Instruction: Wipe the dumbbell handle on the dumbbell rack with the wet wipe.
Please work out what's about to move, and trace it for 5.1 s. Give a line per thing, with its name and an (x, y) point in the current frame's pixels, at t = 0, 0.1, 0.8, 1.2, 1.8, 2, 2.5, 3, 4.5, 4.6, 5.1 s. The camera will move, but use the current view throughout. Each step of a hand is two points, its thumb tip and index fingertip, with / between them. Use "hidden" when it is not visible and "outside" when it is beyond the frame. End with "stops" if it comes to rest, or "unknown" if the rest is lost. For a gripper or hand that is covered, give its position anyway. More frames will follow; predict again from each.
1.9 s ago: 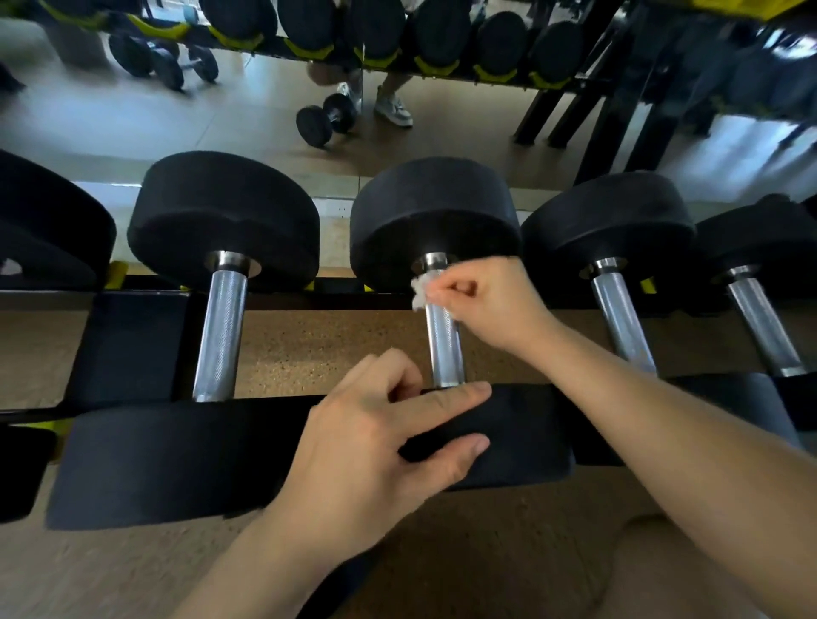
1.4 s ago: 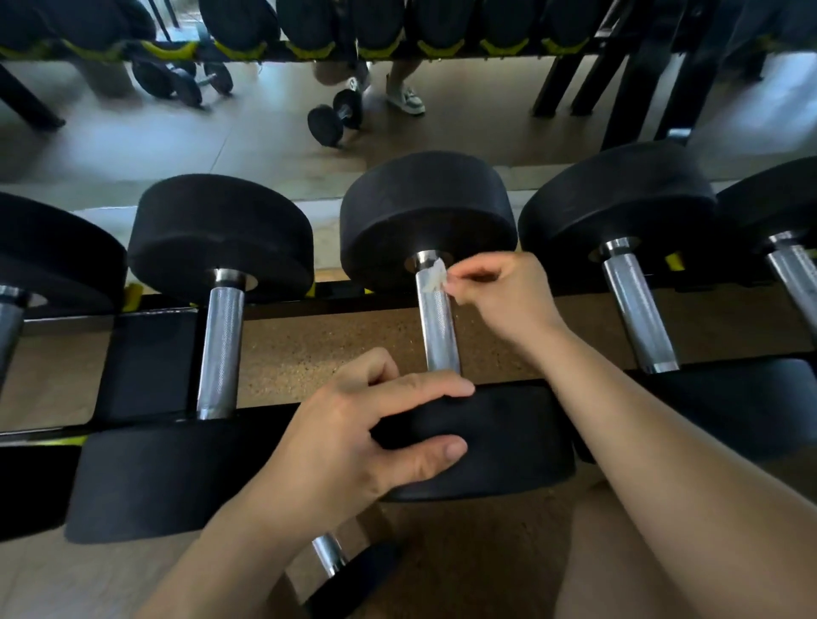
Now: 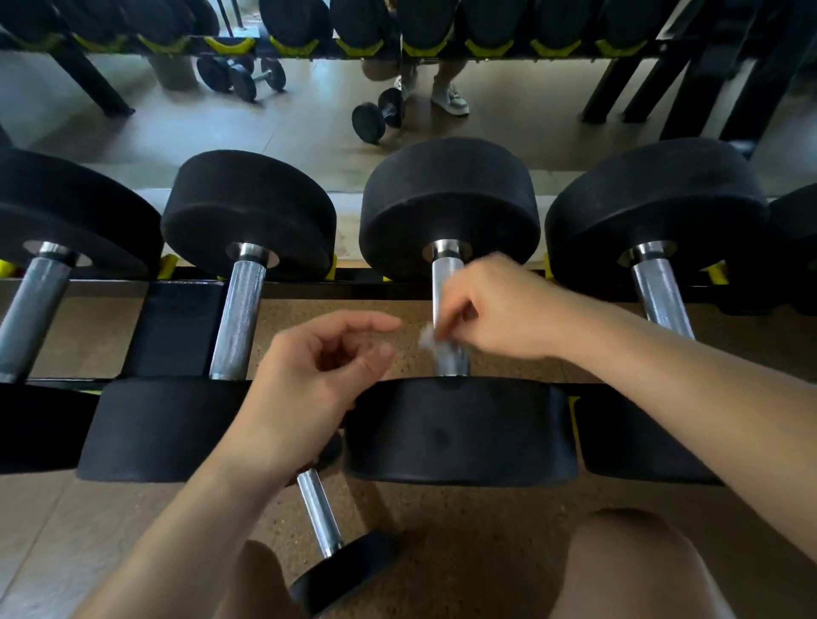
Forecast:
white wet wipe: (430, 338) (431, 366) (453, 314) (440, 256) (425, 304) (430, 352) (446, 289) (428, 312) (208, 309) (219, 315) (219, 270)
left hand: (400, 357)/(412, 329) (396, 349)/(410, 331) (454, 334)/(442, 338) (434, 253)/(437, 254) (400, 329)/(425, 326) (413, 345)/(433, 337) (442, 290)/(455, 284) (409, 314)/(433, 298) (199, 277)/(198, 242) (204, 284)/(198, 243) (201, 248)/(211, 245)
right hand: (434, 336)/(423, 337) (442, 360)/(428, 363) (460, 311)/(444, 297) (448, 257)/(440, 252) (430, 299)/(423, 305) (442, 345)/(432, 349) (441, 279)/(437, 278) (441, 309)/(433, 313) (184, 286)/(182, 260) (188, 278)/(181, 266) (215, 257)/(212, 245)

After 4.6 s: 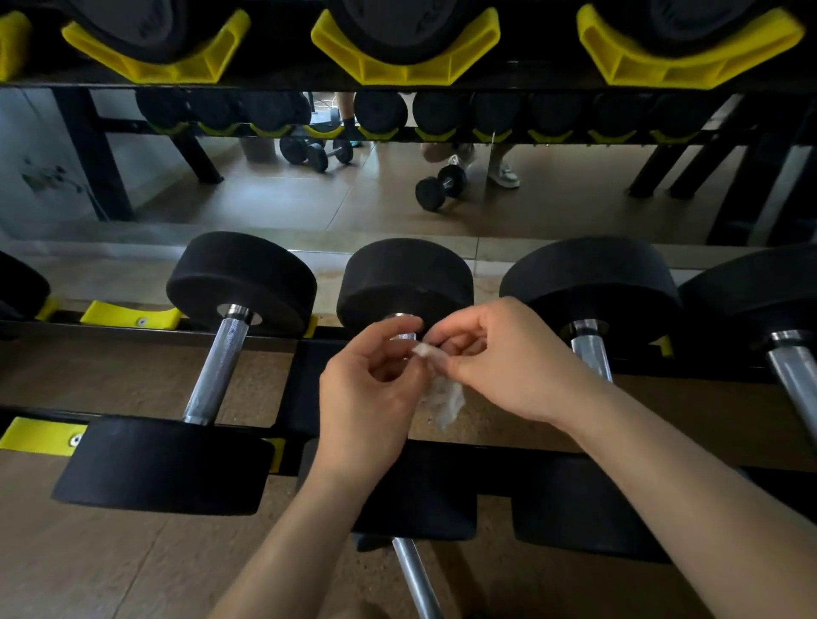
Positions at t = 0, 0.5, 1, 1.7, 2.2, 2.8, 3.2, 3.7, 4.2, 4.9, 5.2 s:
white wet wipe: (442, 384) (447, 347) (426, 333) (416, 359) (384, 328) (391, 324) (400, 332) (395, 323) (405, 339) (402, 334) (392, 399)
left hand: (426, 356)/(425, 322) (453, 332)/(441, 326) (406, 341)/(442, 328) (420, 357)/(408, 350) (385, 340)/(383, 336) (378, 322)/(381, 335) (390, 322)/(393, 324) (380, 323)/(383, 345) (392, 317)/(391, 333) (390, 329)/(399, 329) (385, 392)/(392, 397)
right hand: (421, 352)/(412, 342) (435, 334)/(435, 325) (441, 311)/(428, 306) (403, 340)/(392, 350) (408, 345)/(398, 348) (417, 341)/(414, 337) (401, 326)/(401, 325) (417, 339)/(415, 350) (415, 338)/(398, 333) (406, 328)/(406, 326) (403, 396)/(402, 392)

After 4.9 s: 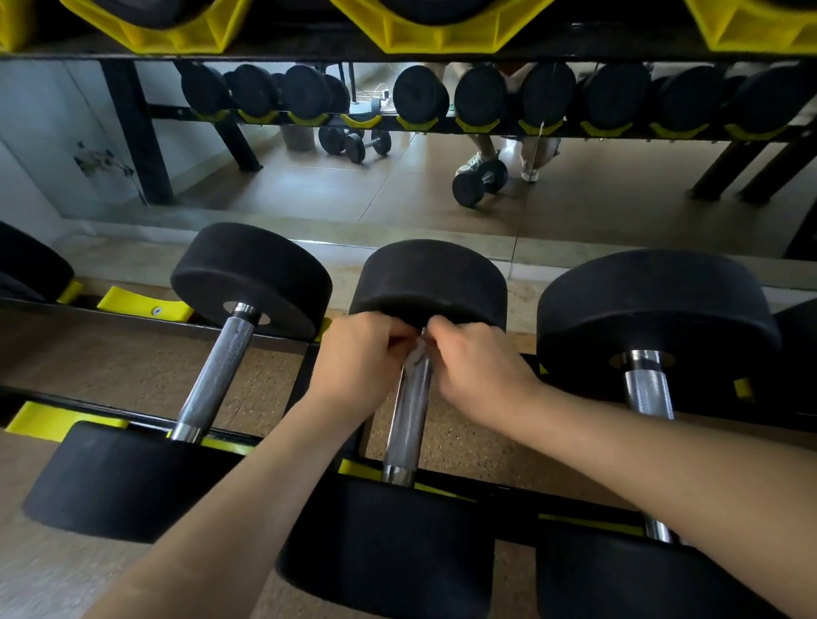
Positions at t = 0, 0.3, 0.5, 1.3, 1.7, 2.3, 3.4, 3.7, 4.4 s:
white wet wipe: (420, 351) (402, 429) (401, 374) (410, 381) (393, 436) hidden (399, 387) (400, 379) (406, 407)
left hand: (406, 344)/(417, 345) (394, 418)/(402, 426) (398, 373)/(406, 374) (418, 391)/(401, 391) (380, 433)/(394, 430) (376, 426)/(372, 442) (442, 492)/(397, 405) (453, 516)/(357, 392) (422, 525)/(346, 409)
right hand: (425, 344)/(425, 342) (414, 427)/(414, 422) (407, 368)/(412, 370) (412, 370)/(401, 373) (398, 434)/(394, 428) (407, 439)/(405, 436) (401, 381)/(394, 381) (397, 386)/(401, 388) (396, 398)/(401, 403)

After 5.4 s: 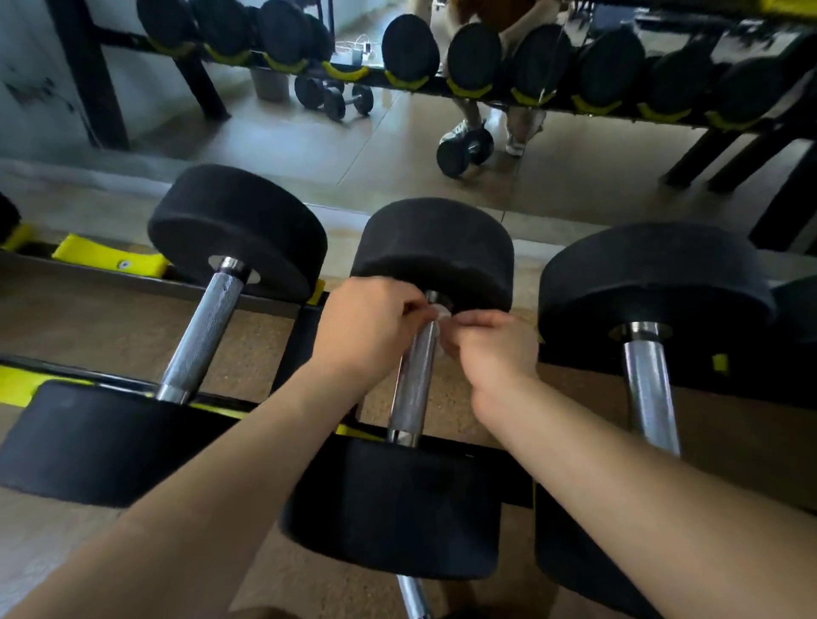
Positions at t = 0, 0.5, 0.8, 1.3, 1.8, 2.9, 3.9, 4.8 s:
white wet wipe: (442, 322) (431, 320) (435, 327) (420, 384) (401, 354) (412, 426) (417, 362) (410, 427)
left hand: (435, 303)/(425, 312) (421, 321)/(417, 326) (428, 327)/(432, 333) (418, 381)/(420, 377) (399, 383)/(396, 374) (411, 413)/(396, 400) (409, 349)/(430, 344) (396, 424)/(408, 421)
right hand: (441, 327)/(449, 312) (447, 339)/(440, 317) (442, 333)/(438, 319) (425, 370)/(415, 367) (410, 344)/(408, 349) (426, 396)/(417, 366) (428, 358)/(427, 349) (426, 415)/(418, 412)

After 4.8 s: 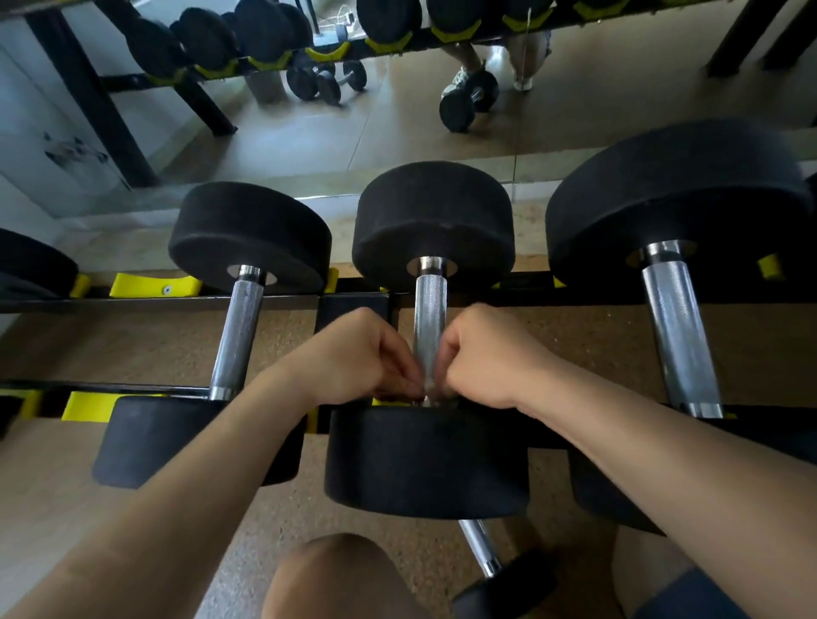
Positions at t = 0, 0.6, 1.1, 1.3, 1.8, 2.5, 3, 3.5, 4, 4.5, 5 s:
white wet wipe: (430, 391) (272, 288) hidden hidden hidden hidden (81, 329) (229, 322) (225, 284) (233, 284) (221, 312)
left hand: (416, 390)/(425, 385) (246, 219)/(282, 244) unknown
right hand: (444, 377)/(435, 375) (253, 275)/(259, 279) unknown

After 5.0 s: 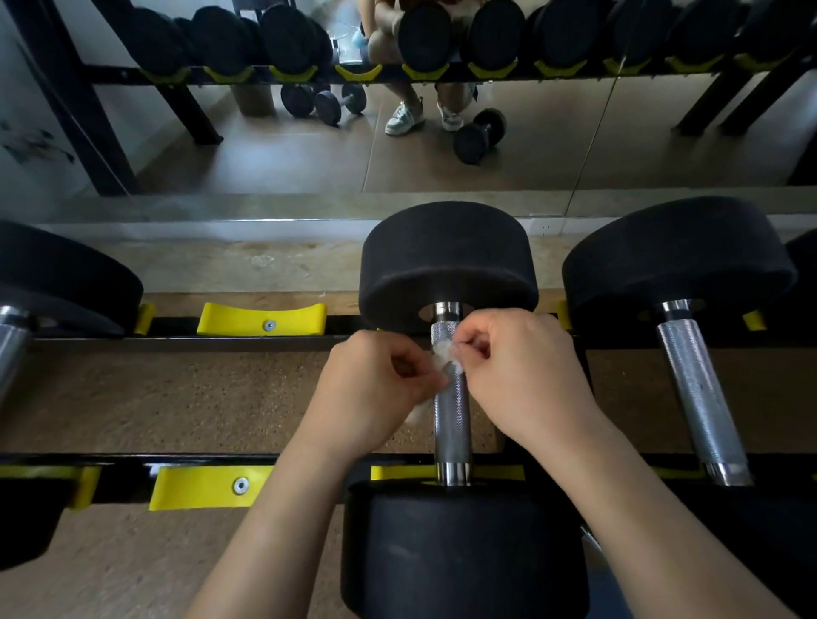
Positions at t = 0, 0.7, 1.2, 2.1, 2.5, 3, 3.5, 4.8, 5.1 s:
white wet wipe: (440, 362) (463, 332) (463, 345) (429, 339) (445, 325) (451, 329) (464, 338) (430, 342) (434, 347)
left hand: (446, 373)/(429, 379) (435, 367)/(444, 349) (431, 371)/(446, 351) (420, 342)/(425, 328) (446, 328)/(452, 323) (446, 330)/(455, 324) (459, 331)/(468, 334) (419, 368)/(437, 331) (462, 472)/(469, 425)
right hand: (446, 337)/(450, 344) (453, 334)/(444, 326) (448, 336)/(438, 345) (434, 345)/(422, 333) (450, 328)/(438, 311) (463, 325)/(449, 312) (471, 340)/(455, 312) (432, 335)/(432, 337) (453, 350)/(444, 355)

